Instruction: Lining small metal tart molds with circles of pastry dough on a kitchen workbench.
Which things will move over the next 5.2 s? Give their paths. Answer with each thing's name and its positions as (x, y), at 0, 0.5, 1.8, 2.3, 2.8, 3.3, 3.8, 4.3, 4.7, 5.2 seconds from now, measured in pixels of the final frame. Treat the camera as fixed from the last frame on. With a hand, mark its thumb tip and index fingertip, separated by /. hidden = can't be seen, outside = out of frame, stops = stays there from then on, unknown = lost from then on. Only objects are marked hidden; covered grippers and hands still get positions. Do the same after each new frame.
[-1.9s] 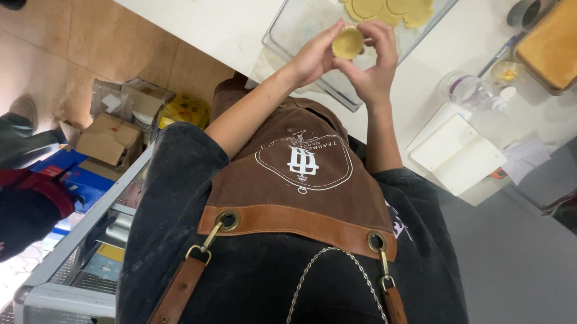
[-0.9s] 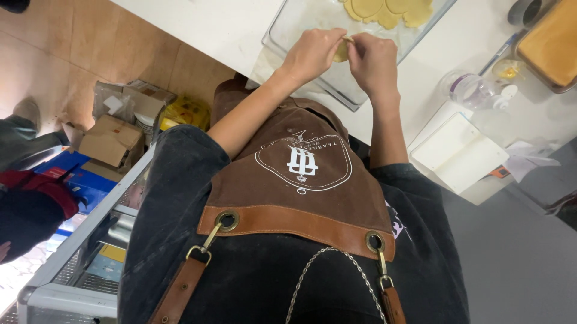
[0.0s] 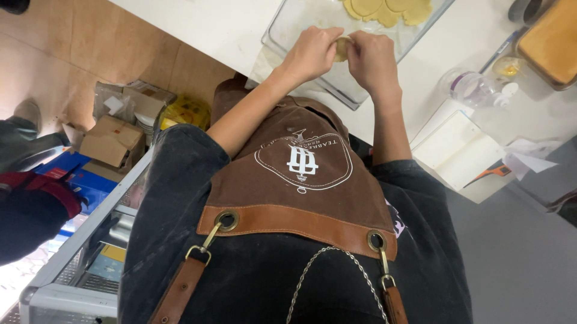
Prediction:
small fluted metal tart mold lined with dough: (342, 49) (343, 44) (345, 38) (347, 40) (351, 44) (347, 47) (348, 38) (349, 39) (347, 40) (352, 35)
left hand: (329, 45)/(335, 44) (329, 44)/(339, 26) (334, 53)/(358, 27) (331, 49)/(356, 16) (337, 61)/(357, 27) (330, 43)/(360, 24) (333, 52)/(357, 11) (338, 67)/(361, 18) (334, 54)/(360, 19) (351, 63)/(361, 12)
right hand: (352, 47)/(352, 49) (352, 47)/(347, 37) (336, 52)/(335, 52) (339, 51)/(337, 48) (338, 53)/(337, 53) (337, 57)/(341, 49) (341, 60)/(343, 41) (338, 56)/(333, 45) (337, 51)/(333, 41) (344, 57)/(351, 34)

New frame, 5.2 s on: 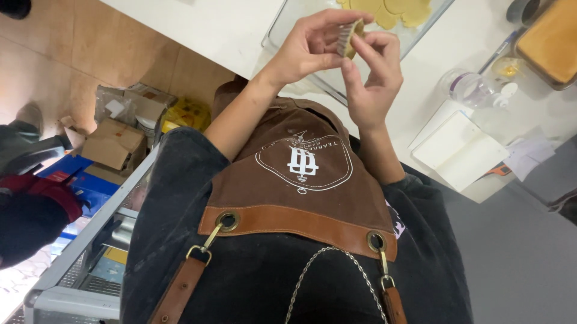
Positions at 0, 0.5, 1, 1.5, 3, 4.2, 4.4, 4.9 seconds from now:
small fluted metal tart mold lined with dough: (350, 39) (361, 45) (361, 64) (356, 42) (343, 48) (344, 48) (344, 49) (349, 39)
left hand: (349, 66)/(358, 16) (357, 67)/(370, 22) (344, 67)/(379, 33) (335, 30)/(366, 20) (339, 43)/(346, 13) (332, 43)/(340, 27) (338, 45)/(345, 34) (338, 39)/(343, 22)
right hand: (342, 61)/(348, 38) (341, 84)/(375, 29) (348, 99)/(398, 20) (330, 62)/(374, 10) (354, 40)/(352, 36) (355, 45)/(355, 39) (357, 46)/(354, 39) (339, 51)/(355, 10)

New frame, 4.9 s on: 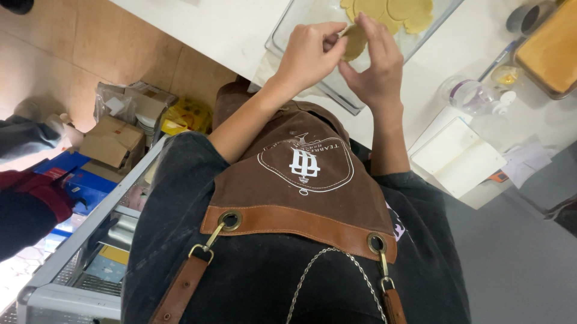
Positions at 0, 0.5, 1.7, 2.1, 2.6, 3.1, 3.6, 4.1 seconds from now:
small fluted metal tart mold lined with dough: (352, 42) (353, 43) (347, 49) (344, 56) (344, 59) (345, 62) (341, 53) (346, 50)
left hand: (341, 42)/(346, 25) (350, 32)/(360, 24) (340, 22)/(365, 33) (345, 36)/(360, 46) (348, 38)/(356, 61) (344, 55)/(353, 69) (334, 23)/(355, 44) (341, 28)/(360, 38)
right hand: (342, 54)/(359, 13) (334, 54)/(377, 18) (355, 47)/(359, 27) (355, 55)/(358, 44) (352, 50)/(352, 45) (341, 70)/(351, 55) (356, 51)/(354, 41) (354, 42)/(356, 30)

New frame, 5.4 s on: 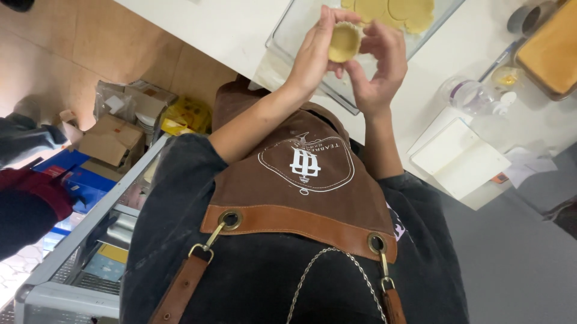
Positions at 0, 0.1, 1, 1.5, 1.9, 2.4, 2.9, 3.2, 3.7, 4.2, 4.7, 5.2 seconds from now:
small fluted metal tart mold lined with dough: (343, 42) (341, 40) (352, 43) (355, 62) (355, 63) (358, 63) (351, 64) (351, 61) (354, 56) (360, 59) (356, 72) (358, 49)
left hand: (325, 13)/(360, 19) (319, 13)/(354, 15) (340, 46)/(365, 20) (343, 77)/(372, 41) (343, 88)/(370, 41) (345, 83)/(369, 40) (336, 84)/(368, 40) (335, 82)/(361, 37) (339, 78)/(360, 36) (348, 77)/(370, 32) (340, 79)/(369, 52) (341, 58)/(371, 20)
right hand: (345, 57)/(370, 21) (345, 48)/(357, 28) (351, 57)/(353, 52) (345, 73)/(351, 72) (349, 76)/(350, 76) (350, 75)/(350, 77) (342, 78)/(342, 80) (339, 75)/(340, 78) (339, 71)/(342, 71) (349, 102)/(377, 33) (364, 108)/(357, 39) (370, 47)/(374, 33)

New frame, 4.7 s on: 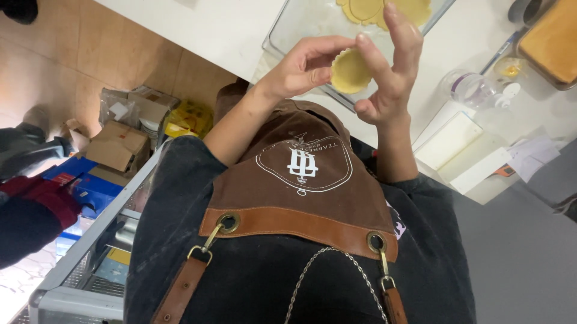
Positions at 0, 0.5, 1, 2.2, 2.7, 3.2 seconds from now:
small fluted metal tart mold lined with dough: (352, 70) (353, 47) (346, 53) (352, 57) (360, 50) (363, 58)
left hand: (336, 78)/(364, 50) (338, 56)/(365, 17) (336, 51)/(350, 23) (340, 45)/(365, 39) (347, 50)/(368, 24) (346, 56)/(375, 34)
right hand: (360, 107)/(351, 37) (366, 45)/(369, 30) (359, 45)/(359, 41) (362, 44)/(363, 37) (373, 83)/(380, 15) (394, 91)/(377, 17)

